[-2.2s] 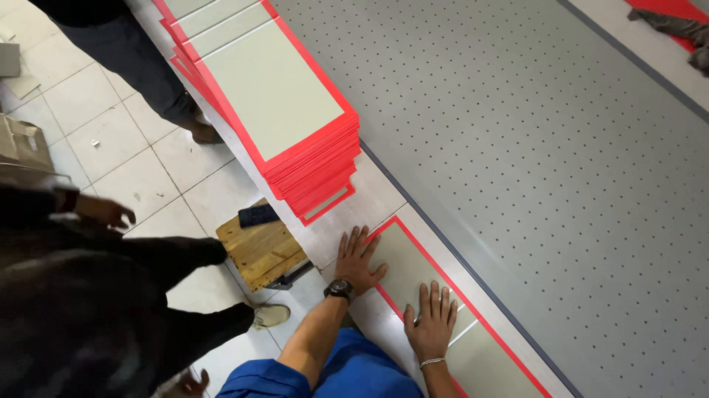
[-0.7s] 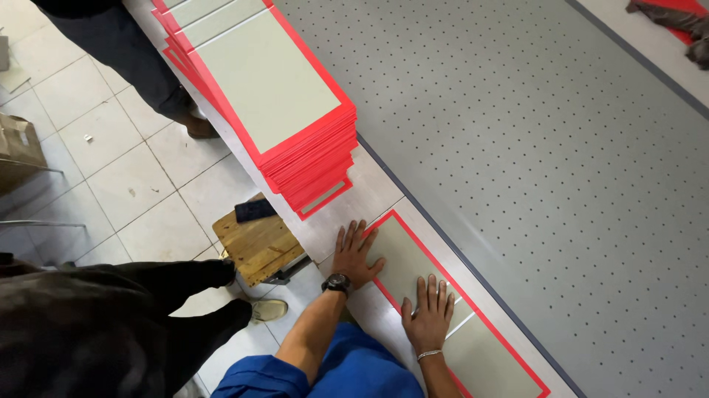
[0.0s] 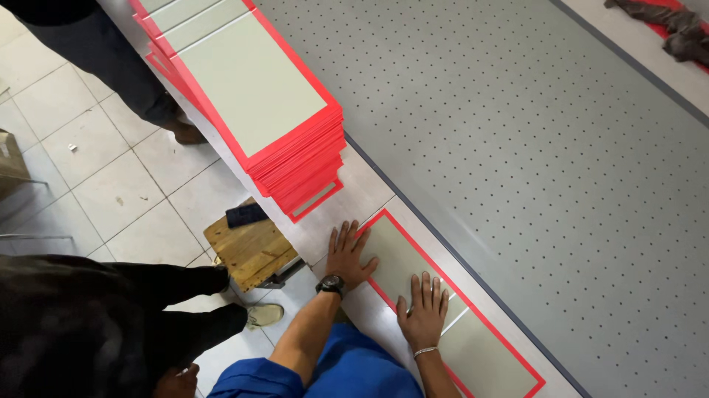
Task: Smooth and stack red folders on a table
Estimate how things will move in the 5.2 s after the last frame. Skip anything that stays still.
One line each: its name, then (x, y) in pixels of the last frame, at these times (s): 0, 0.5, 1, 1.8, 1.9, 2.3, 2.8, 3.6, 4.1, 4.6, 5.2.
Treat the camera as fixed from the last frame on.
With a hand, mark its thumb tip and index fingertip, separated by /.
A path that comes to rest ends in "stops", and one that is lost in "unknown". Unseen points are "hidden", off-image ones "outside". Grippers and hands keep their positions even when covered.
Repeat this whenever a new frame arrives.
left hand: (378, 266)/(370, 232) (379, 265)/(370, 230) (380, 266)/(374, 234) (413, 302)/(423, 270) (413, 303)/(423, 270) (411, 302)/(421, 269) (414, 302)/(424, 269) (417, 304)/(425, 270) (416, 306)/(423, 268) (395, 248)/(395, 225) (375, 135)/(374, 104)
right hand: (402, 302)/(416, 279) (402, 302)/(416, 278) (401, 302)/(417, 281) (451, 348)/(482, 345) (452, 349)/(483, 346) (453, 348)/(483, 345) (454, 351)/(485, 346) (454, 352)/(484, 347) (448, 343)/(472, 334) (389, 287)/(405, 262) (395, 275)/(404, 257)

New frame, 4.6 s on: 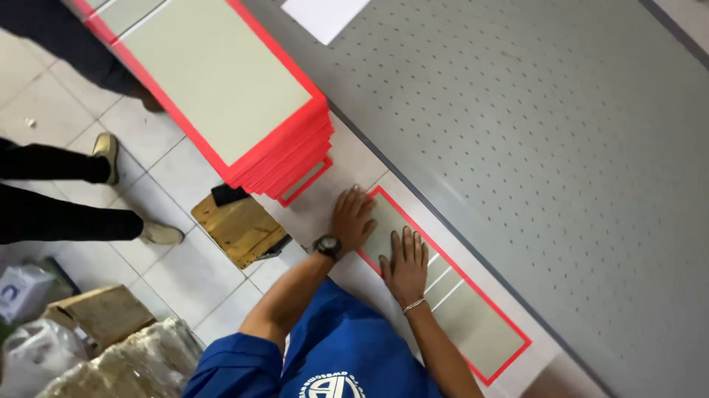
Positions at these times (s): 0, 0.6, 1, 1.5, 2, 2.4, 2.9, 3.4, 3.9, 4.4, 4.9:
red paper sheet with white back: (326, 15) (326, 15) outside outside (497, 382) (453, 305) (448, 315) (447, 309) (444, 296) (446, 293) (454, 295)
left hand: (383, 224)/(383, 201) (357, 101)/(355, 64) (375, 94)/(382, 60) (462, 226)/(507, 205) (444, 318)/(466, 282) (372, 195)/(367, 167) (375, 205)/(359, 194) (372, 202)/(359, 192) (370, 196)/(358, 197) (366, 199)/(356, 193) (375, 172)/(365, 172)
right hand: (379, 262)/(395, 237) (384, 250)/(393, 232) (393, 248)/(406, 228) (432, 248)/(466, 237) (449, 293)/(467, 287) (501, 374)/(515, 368) (526, 397)/outside (529, 391)/(535, 387) (514, 368)/(524, 366) (506, 347)/(516, 343) (508, 344)/(517, 345)

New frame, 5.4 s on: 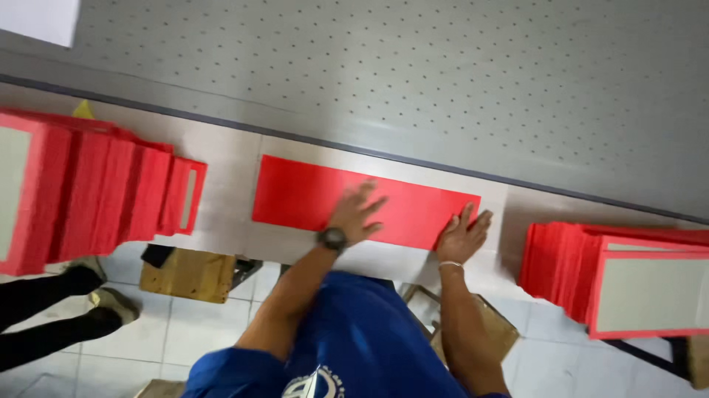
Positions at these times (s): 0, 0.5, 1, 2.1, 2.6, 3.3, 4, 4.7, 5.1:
red paper sheet with white back: (371, 203) (372, 223) (372, 223) hidden hidden hidden hidden hidden hidden
red-bordered grey folder: (11, 190) (11, 190) outside (330, 190) (347, 179) (347, 179) (347, 179) (347, 179) hidden
red paper sheet with white back: (40, 19) (40, 19) (40, 19) (40, 19) outside (191, 93) (362, 211) (364, 204) (363, 202)
left hand: (391, 230)/(396, 201) (278, 220)/(254, 204) (264, 215)/(250, 201) (225, 179)/(224, 175) (228, 87)/(226, 48) (103, 111)/(26, 88) (265, 173)/(251, 171) (262, 167)/(250, 166) (259, 172)/(245, 170)
right hand: (457, 219)/(475, 204) (233, 198)/(223, 199) (156, 149)/(169, 141) (394, 223)/(419, 198) (392, 220)/(419, 196) (391, 158)/(398, 150) (488, 237)/(504, 228) (473, 226)/(479, 215) (463, 215)/(471, 205)

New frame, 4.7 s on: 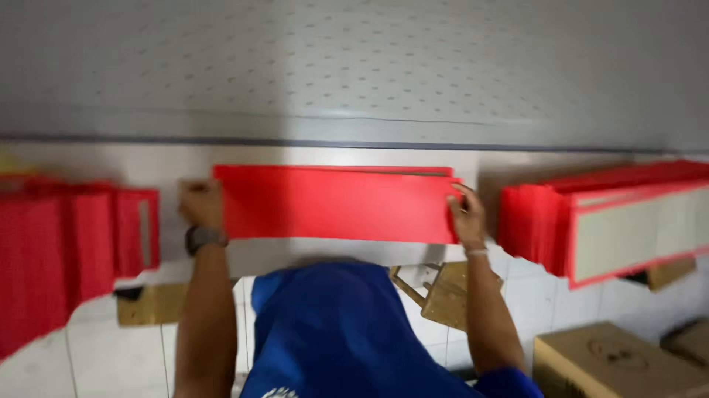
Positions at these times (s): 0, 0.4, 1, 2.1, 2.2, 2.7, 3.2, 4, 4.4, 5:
red paper sheet with white back: (338, 206) (337, 202) (339, 202) (304, 242) (304, 242) (304, 242) hidden hidden hidden hidden
red-bordered grey folder: outside outside outside outside outside outside (336, 203) (335, 198) (335, 196) (341, 200)
left hand: (219, 180)/(206, 182) (217, 185)/(201, 187) (325, 166)/(313, 162) (20, 305)/outside outside (235, 325)/(189, 307) (305, 214)/(297, 195) (311, 218)/(299, 186) (312, 217)/(300, 187) (234, 196)/(208, 186)
right hand: (450, 200)/(454, 188) (439, 190)/(445, 179) (440, 187)/(446, 177) (234, 204)/(230, 179) (170, 228)/(146, 211) (219, 226)/(225, 223) (446, 199)/(440, 190) (369, 202)/(405, 182) (366, 200)/(399, 183) (438, 194)/(468, 189)

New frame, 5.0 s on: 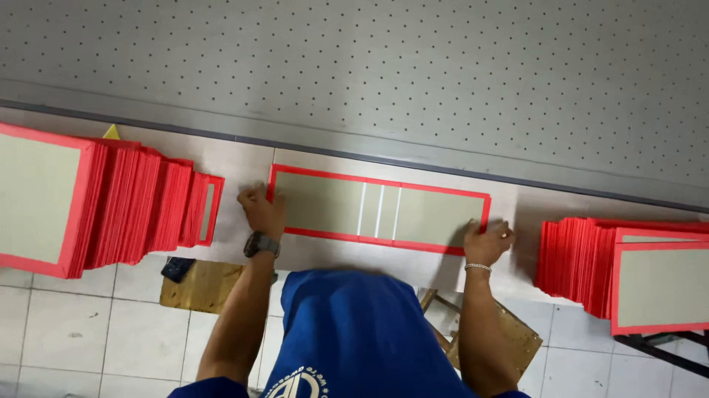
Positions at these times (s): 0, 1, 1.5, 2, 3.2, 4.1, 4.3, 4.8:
left hand: (284, 195)/(264, 183) (336, 209)/(321, 179) (339, 210)/(322, 178) (339, 212)/(323, 177) (301, 203)/(266, 187) (306, 222)/(261, 195) (309, 227)/(261, 195) (303, 225)/(253, 193)
right hand: (475, 223)/(506, 222) (424, 220)/(453, 208) (426, 220)/(454, 209) (426, 221)/(453, 209) (355, 223)/(357, 199) (313, 229)/(303, 205) (312, 229)/(304, 204) (306, 228)/(298, 201)

